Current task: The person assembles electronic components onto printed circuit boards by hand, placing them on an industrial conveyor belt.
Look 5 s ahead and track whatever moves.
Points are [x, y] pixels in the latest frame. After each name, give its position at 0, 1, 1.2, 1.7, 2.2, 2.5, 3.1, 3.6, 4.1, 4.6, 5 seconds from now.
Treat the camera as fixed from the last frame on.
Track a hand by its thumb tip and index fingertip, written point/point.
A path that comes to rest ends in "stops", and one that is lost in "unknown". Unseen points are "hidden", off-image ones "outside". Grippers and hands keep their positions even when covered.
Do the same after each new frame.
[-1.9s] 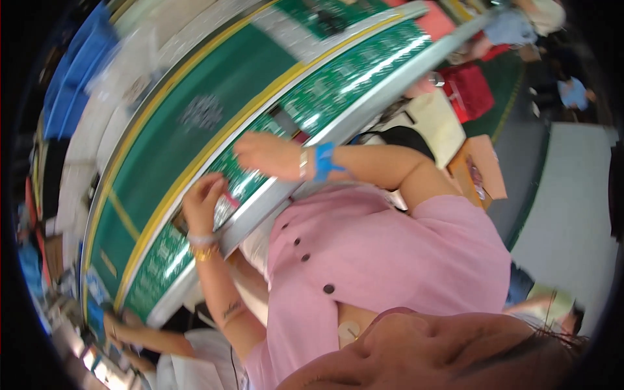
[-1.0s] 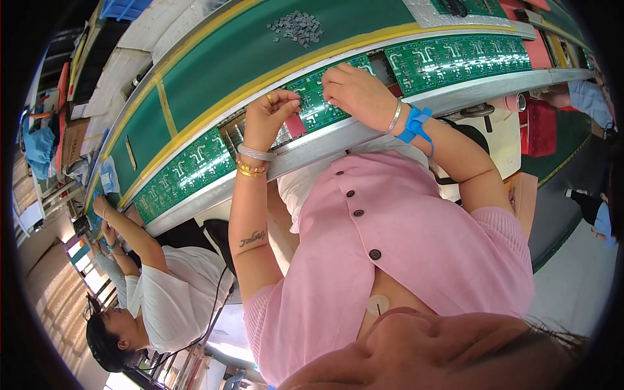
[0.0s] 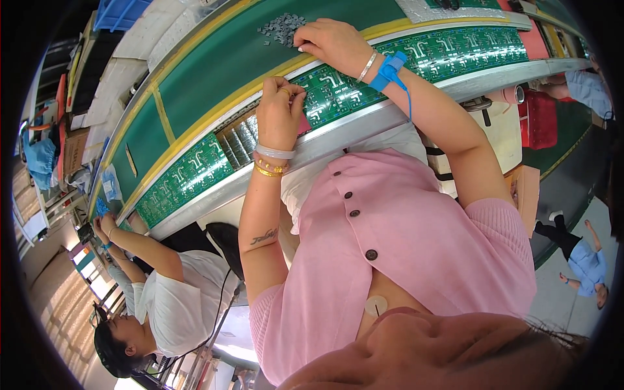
green printed circuit board: [336, 92] [336, 92] [336, 92] [336, 92] [203, 164] [257, 126] [317, 98] stops
left hand: [304, 96]/[300, 93] [264, 43]/[261, 41] [259, 45]/[258, 42] [226, 107]/[226, 104] [197, 160]/[197, 156] [244, 142]/[245, 138] [317, 86]/[313, 82] [328, 83]/[323, 81] [303, 63]/[298, 57] [288, 55]/[284, 52] [274, 107]/[277, 97]
right hand: [302, 49]/[302, 44] [321, 104]/[320, 101] [322, 107]/[318, 103] [302, 149]/[293, 138] [345, 121]/[340, 110] [359, 74]/[351, 65] [311, 36]/[312, 32] [308, 40]/[307, 36] [312, 36]/[313, 30] [345, 92]/[345, 90] [345, 96]/[341, 92]

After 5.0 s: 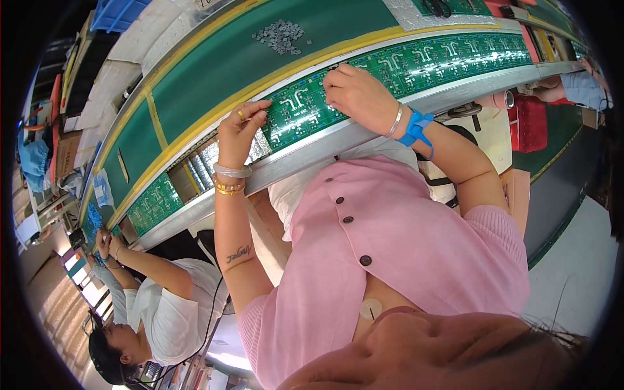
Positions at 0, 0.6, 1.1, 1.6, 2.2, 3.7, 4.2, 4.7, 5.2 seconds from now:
left hand: [266, 114]/[269, 104] [302, 99]/[298, 96] [300, 96]/[296, 93] [278, 53]/[274, 48] [266, 117]/[268, 110] [289, 106]/[284, 104] [290, 58]/[285, 56] [277, 62]/[275, 57] [267, 114]/[266, 109]
right hand: [335, 104]/[332, 100] [309, 43]/[310, 39] [315, 57]/[312, 52] [319, 104]/[316, 99] [319, 110]/[318, 107] [308, 67]/[305, 59] [304, 115]/[301, 111] [304, 117]/[302, 113] [301, 46]/[301, 42]

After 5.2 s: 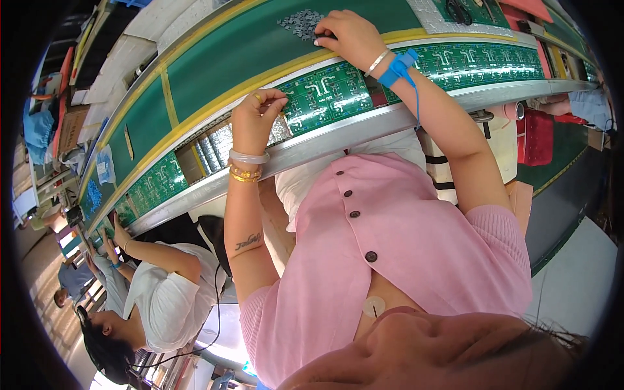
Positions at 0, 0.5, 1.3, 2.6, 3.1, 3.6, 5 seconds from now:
left hand: [283, 101]/[283, 96] [287, 101]/[284, 96] [262, 79]/[259, 79] [328, 54]/[312, 10] [331, 61]/[313, 16] stops
right hand: [323, 38]/[324, 33] [320, 36]/[318, 31] [302, 115]/[300, 111] [316, 62]/[309, 59] [317, 66]/[310, 63] stops

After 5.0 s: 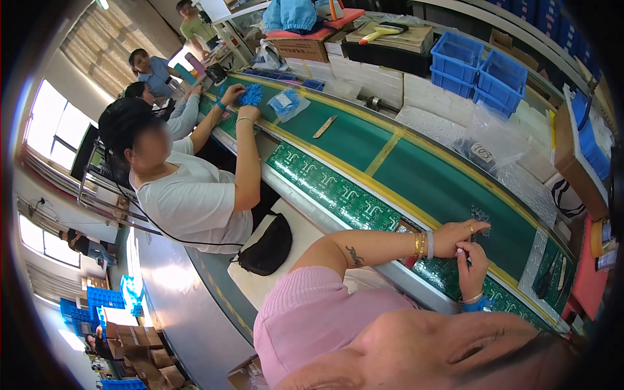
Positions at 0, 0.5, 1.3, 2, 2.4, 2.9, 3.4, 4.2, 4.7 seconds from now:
left hand: [466, 252]/[489, 224] [457, 228]/[474, 204] [455, 209]/[468, 185] [456, 226]/[473, 200] [458, 246]/[480, 226] [463, 256]/[487, 239] [471, 268]/[497, 245] [479, 266]/[502, 247] [477, 265]/[503, 245]
right hand: [462, 251]/[461, 247] [445, 241]/[446, 238] [399, 261]/[403, 249] [432, 247]/[432, 239] [456, 258]/[431, 251] [463, 289]/[428, 276] [494, 296]/[467, 276] [499, 269]/[479, 255] [496, 275]/[477, 262]

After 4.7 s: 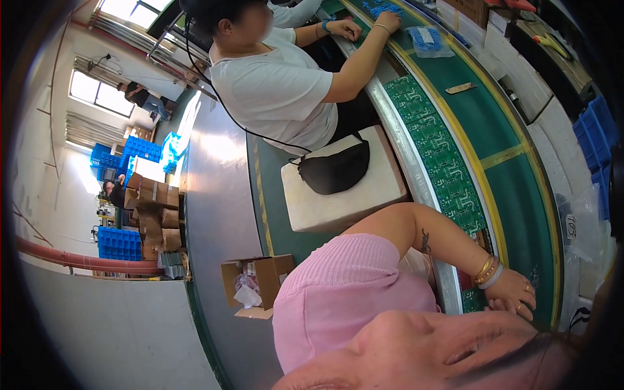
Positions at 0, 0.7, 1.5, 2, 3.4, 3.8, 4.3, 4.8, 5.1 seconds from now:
green printed circuit board: [461, 203] [461, 203] hidden hidden hidden hidden [458, 192] [472, 237] [480, 244]
left hand: [499, 316]/[528, 319] [506, 314]/[533, 316] [493, 306]/[529, 309] [496, 312]/[525, 312] [503, 280]/[529, 272] [522, 275]/[545, 256] [442, 203]/[457, 182] [446, 252]/[469, 228] [475, 258]/[489, 245]
right hand: [505, 340]/[502, 314] [498, 345]/[499, 318] [500, 327]/[494, 299] [485, 333]/[481, 302] [502, 277]/[496, 258] [516, 274]/[515, 253] [520, 300]/[519, 279] [525, 297]/[527, 295] [517, 288]/[518, 288]

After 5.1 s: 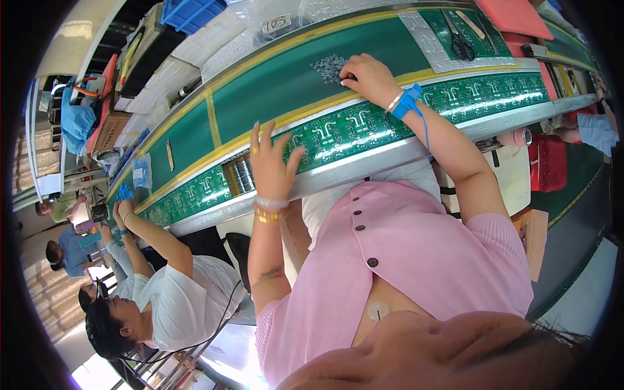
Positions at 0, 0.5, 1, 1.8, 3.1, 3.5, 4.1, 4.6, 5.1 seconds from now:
left hand: [304, 151]/[291, 136] [328, 87]/[322, 83] [302, 144]/[302, 139] [312, 138]/[310, 136] [335, 90]/[330, 85] [305, 103]/[303, 97] [294, 144]/[293, 141] [298, 141]/[295, 137] [317, 87]/[313, 82]
right hand: [345, 83]/[347, 80] [342, 123]/[341, 119] [326, 148]/[324, 145] [341, 86]/[342, 81] [310, 152]/[309, 149] [315, 140]/[313, 136] [331, 81]/[332, 80] [335, 97]/[332, 91] [302, 156]/[301, 153]

